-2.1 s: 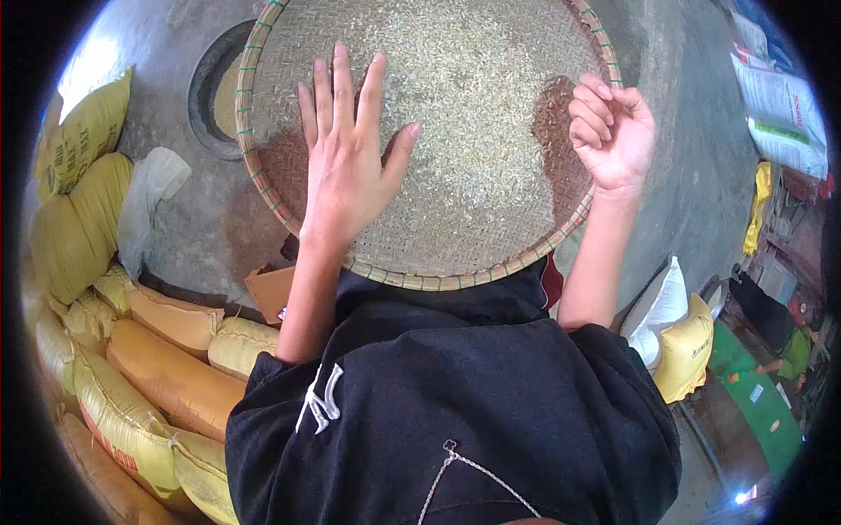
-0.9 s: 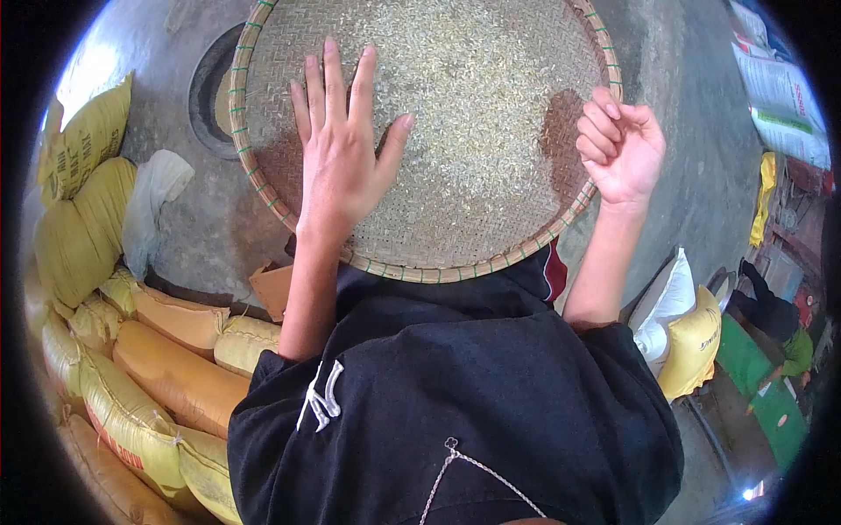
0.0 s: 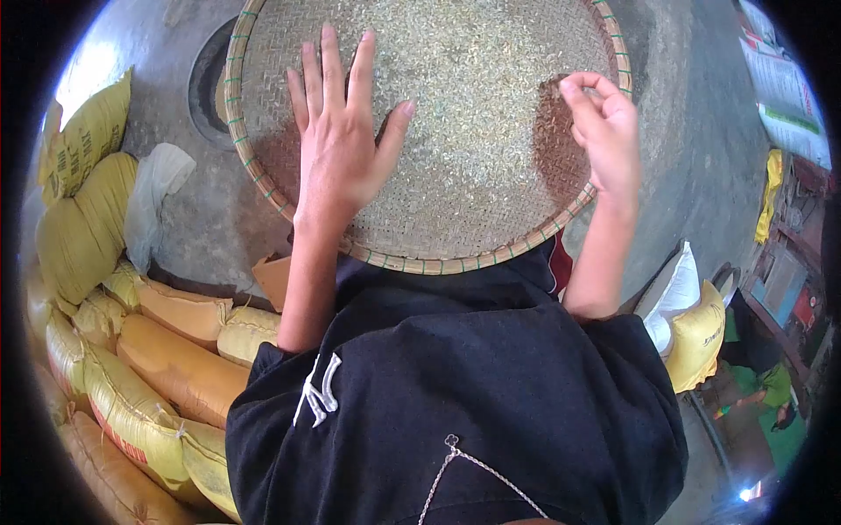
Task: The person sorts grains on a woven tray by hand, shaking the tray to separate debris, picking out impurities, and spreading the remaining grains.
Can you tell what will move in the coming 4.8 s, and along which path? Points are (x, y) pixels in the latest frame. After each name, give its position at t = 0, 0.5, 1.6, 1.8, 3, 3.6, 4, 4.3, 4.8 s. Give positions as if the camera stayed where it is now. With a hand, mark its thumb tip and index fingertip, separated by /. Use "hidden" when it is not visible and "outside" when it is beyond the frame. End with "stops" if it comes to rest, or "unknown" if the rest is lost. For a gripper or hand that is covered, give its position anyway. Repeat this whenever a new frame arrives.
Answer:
right hand: (566, 86)/(565, 87) (573, 96)/(564, 96) (635, 124)/(622, 129) (598, 124)/(582, 130) (575, 130)/(570, 145) (547, 143)/(552, 144) (546, 143)/(551, 146) (608, 147)/(603, 153) (572, 113)/(558, 109)

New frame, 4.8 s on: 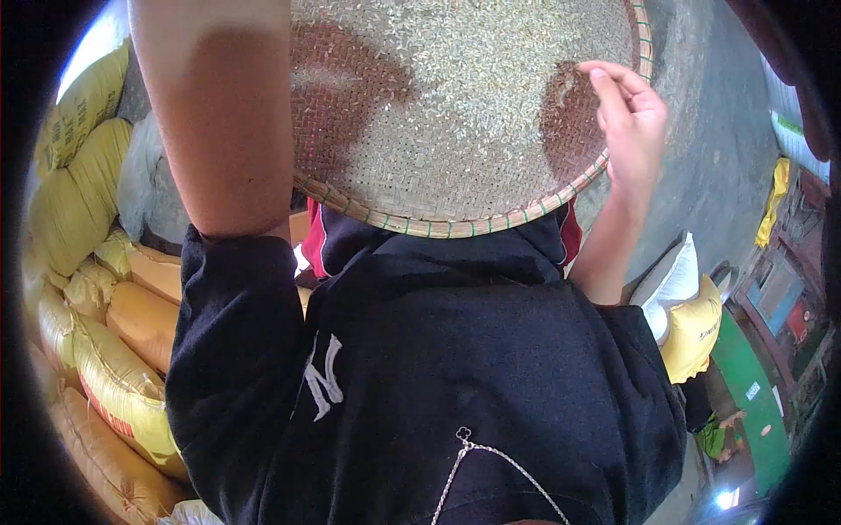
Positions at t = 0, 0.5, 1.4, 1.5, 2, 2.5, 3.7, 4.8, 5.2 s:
round woven bamboo tray: (444, 52) (444, 52) (458, 27) (458, 23) (444, 23) (438, 28) hidden hidden hidden
right hand: (599, 70)/(584, 65) (556, 78)/(554, 68) (539, 85)/(534, 85) (521, 91)/(521, 83) (559, 84)/(555, 89) (505, 83)/(503, 77) (475, 105)/(474, 89) (530, 96)/(517, 90) (524, 92)/(519, 83)

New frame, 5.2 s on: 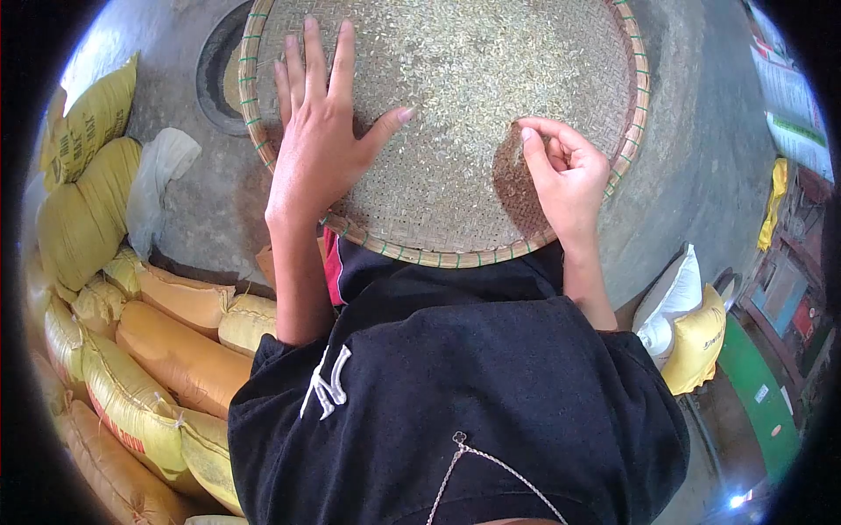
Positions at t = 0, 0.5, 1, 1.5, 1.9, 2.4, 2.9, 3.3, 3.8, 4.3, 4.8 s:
right hand: (528, 135)/(523, 126) (515, 137)/(518, 132) (591, 121)/(575, 135) (536, 117)/(537, 111) (567, 120)/(563, 121) (565, 117)/(567, 115) (631, 130)/(630, 145) (575, 123)/(573, 124) (632, 135)/(630, 146) (572, 127)/(570, 125) (578, 127)/(578, 125)

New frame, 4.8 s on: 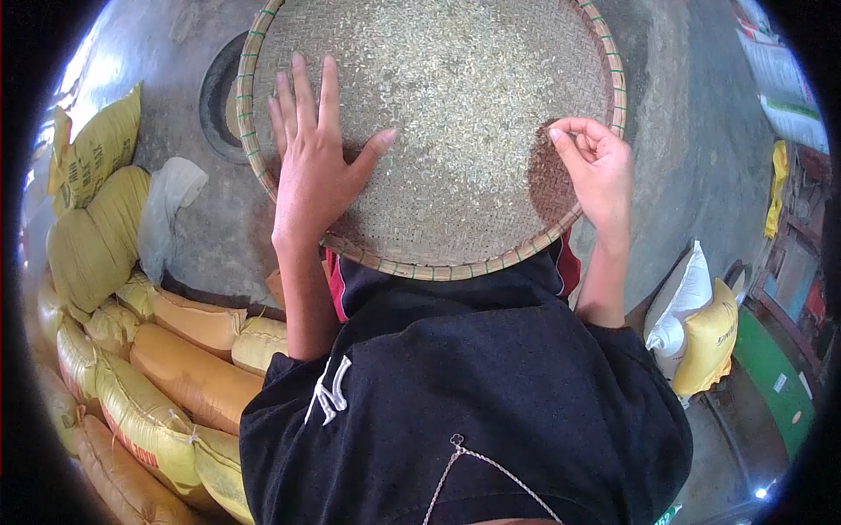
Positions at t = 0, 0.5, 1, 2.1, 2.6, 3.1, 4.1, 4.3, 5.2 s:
right hand: (554, 135)/(554, 133) (544, 138)/(549, 134) (586, 133)/(583, 142) (533, 168)/(533, 160) (538, 163)/(537, 158) (551, 161)/(544, 159) (528, 171)/(533, 169) (568, 165)/(561, 174) (541, 168)/(545, 166)

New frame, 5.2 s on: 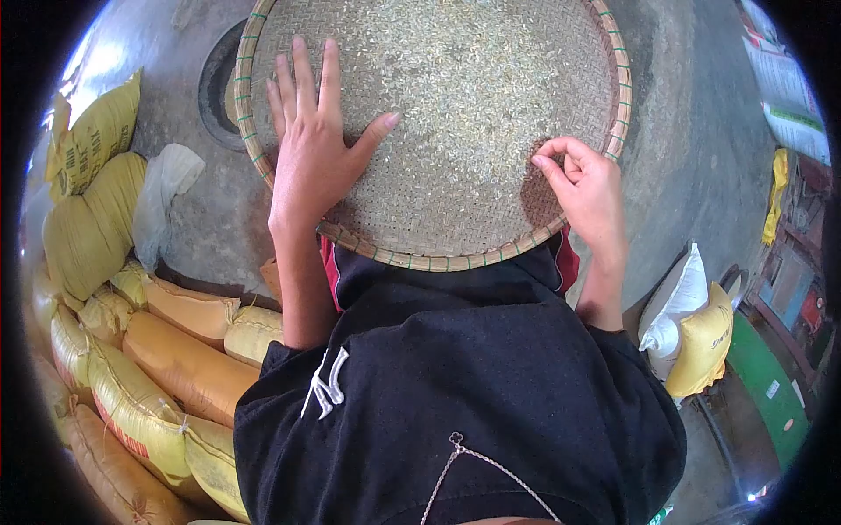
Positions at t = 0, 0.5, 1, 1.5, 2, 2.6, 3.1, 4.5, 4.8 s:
right hand: (543, 159)/(548, 157) (552, 169)/(546, 168) (538, 169)/(536, 160) (563, 163)/(557, 161) (550, 177)/(543, 182) (532, 187)/(538, 181) (558, 189)/(560, 189) (574, 157)/(581, 159) (647, 144)/(644, 159)

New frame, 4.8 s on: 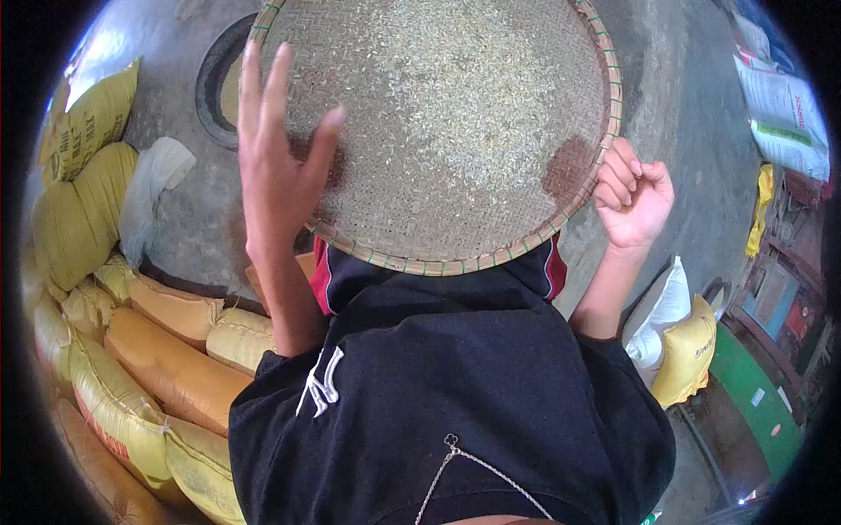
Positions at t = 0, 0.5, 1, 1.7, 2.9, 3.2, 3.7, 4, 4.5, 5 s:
round woven bamboo tray: (431, 92) (443, 89) (448, 94) (448, 92) (432, 93) (432, 93) (425, 87) (421, 82) (414, 75) (397, 79)
left hand: (341, 110)/(293, 45) (319, 102)/(287, 49) (319, 99)/(294, 48) (321, 96)/(294, 46) (313, 97)/(290, 53) (312, 98)/(289, 54) unknown
right hand: (637, 154)/(633, 168) (579, 144)/(585, 143) (612, 149)/(609, 156) (553, 197)/(559, 189) (499, 204)/(506, 200) (534, 204)/(533, 205) (501, 187)/(504, 178) (493, 184)/(500, 178) (554, 136)/(553, 151) (154, 12)/(178, 29)

